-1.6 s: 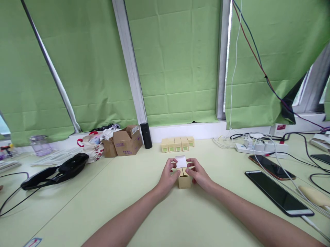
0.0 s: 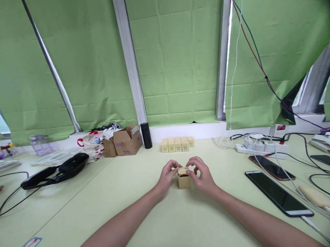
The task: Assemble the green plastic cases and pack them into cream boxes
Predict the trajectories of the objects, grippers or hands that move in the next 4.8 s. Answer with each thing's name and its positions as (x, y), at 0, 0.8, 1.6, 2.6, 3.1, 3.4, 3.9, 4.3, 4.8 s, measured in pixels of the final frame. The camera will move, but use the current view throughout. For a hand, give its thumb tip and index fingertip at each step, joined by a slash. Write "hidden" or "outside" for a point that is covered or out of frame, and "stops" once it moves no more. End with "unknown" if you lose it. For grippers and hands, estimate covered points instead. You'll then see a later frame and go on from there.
small cream cardboard box: (184, 179) (184, 179) (184, 179) (185, 174) (186, 173) (186, 173) (195, 151) (193, 147) (191, 145)
left hand: (179, 169)/(179, 169) (181, 168)/(180, 169) (181, 172)/(180, 169) (174, 171)/(175, 165) (172, 171)/(174, 166) (171, 172)/(174, 167) stops
right hand: (188, 170)/(187, 168) (188, 174)/(187, 174) (189, 178)/(189, 178) (193, 172)/(189, 164) (196, 178)/(189, 163) (189, 179)/(186, 164) (197, 155)/(197, 148) (195, 147)/(198, 145) (193, 145)/(194, 144)

